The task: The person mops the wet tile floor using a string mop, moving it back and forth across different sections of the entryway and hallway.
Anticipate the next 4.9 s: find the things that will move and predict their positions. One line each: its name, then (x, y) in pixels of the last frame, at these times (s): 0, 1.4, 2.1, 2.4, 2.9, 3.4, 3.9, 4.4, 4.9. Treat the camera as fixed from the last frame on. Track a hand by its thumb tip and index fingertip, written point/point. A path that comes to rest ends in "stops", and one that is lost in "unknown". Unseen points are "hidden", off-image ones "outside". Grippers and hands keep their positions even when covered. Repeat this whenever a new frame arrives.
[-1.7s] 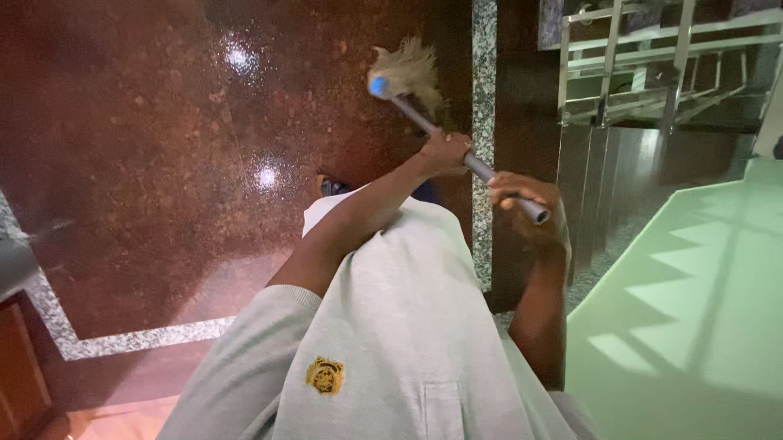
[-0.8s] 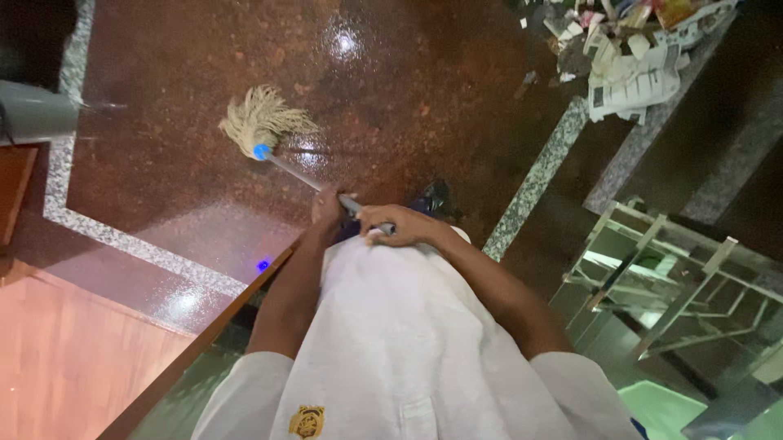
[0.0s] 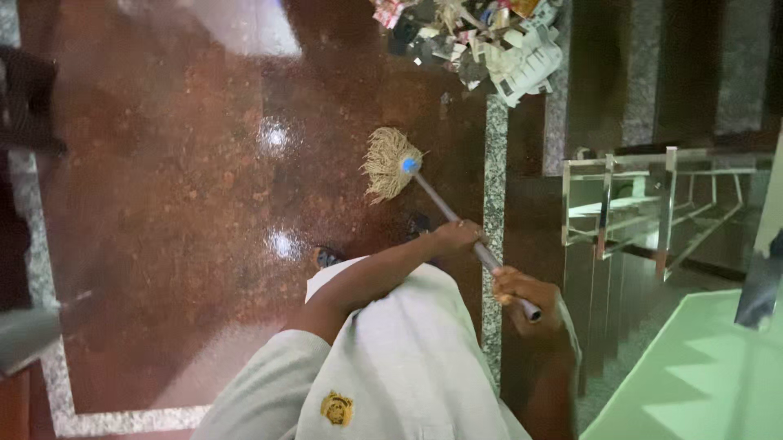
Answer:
string mop with grey handle: (433, 196) (290, 208) (470, 167) (425, 193) (276, 245) (228, 269) (343, 177) (435, 147) (329, 228)
left hand: (475, 250)/(483, 244) (365, 219)/(353, 217) (491, 219)/(492, 202) (470, 231)/(469, 220) (347, 249)/(341, 243) (293, 264)/(289, 264) (420, 168)/(407, 156) (489, 186)/(489, 175) (423, 231)/(413, 224)
right hand: (498, 299)/(501, 293) (402, 252)/(400, 247) (513, 248)/(514, 245) (509, 258)/(511, 253) (361, 259)/(357, 260) (315, 308)/(310, 301) (453, 184)/(447, 183) (498, 217)/(498, 210) (450, 240)/(443, 236)

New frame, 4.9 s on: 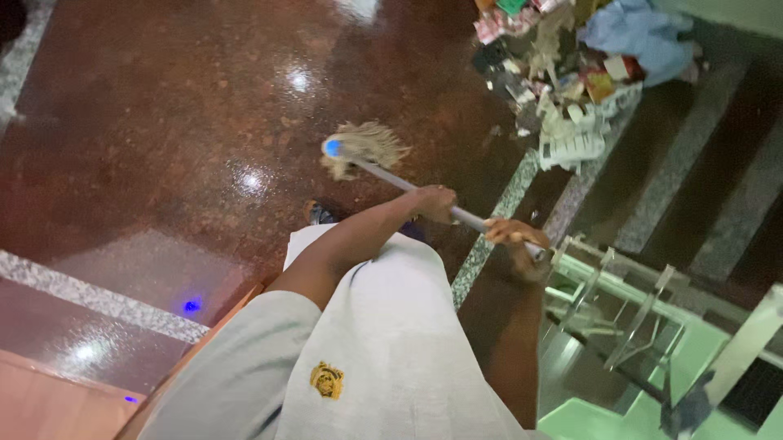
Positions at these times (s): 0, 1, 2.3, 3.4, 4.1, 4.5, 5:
string mop with grey handle: (384, 175) (298, 162) (395, 121) (339, 100) (475, 90) (384, 108) (251, 97)
left hand: (453, 224)/(443, 214) (369, 180)/(361, 170) (442, 196)/(438, 189) (413, 120)/(405, 107) (483, 164)/(490, 155) (430, 176)/(435, 169) (308, 130)/(311, 121)
right hand: (515, 235)/(511, 229) (421, 190)/(415, 188) (485, 204)/(477, 193) (462, 122)/(459, 121) (485, 178)/(487, 169) (467, 180)/(461, 181) (327, 112)/(326, 121)

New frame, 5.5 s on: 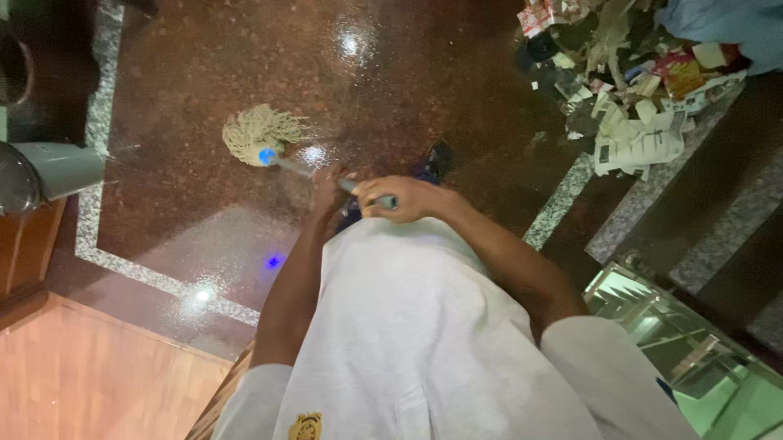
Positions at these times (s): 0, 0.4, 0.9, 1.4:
string mop with grey handle: (295, 167) (456, 98) (459, 130) (304, 167)
left hand: (353, 185)/(349, 172) (498, 147)/(505, 125) (496, 193)/(509, 183) (391, 184)/(392, 178)
right hand: (368, 219)/(366, 216) (518, 181)/(518, 175) (486, 243)/(488, 242) (380, 228)/(380, 227)

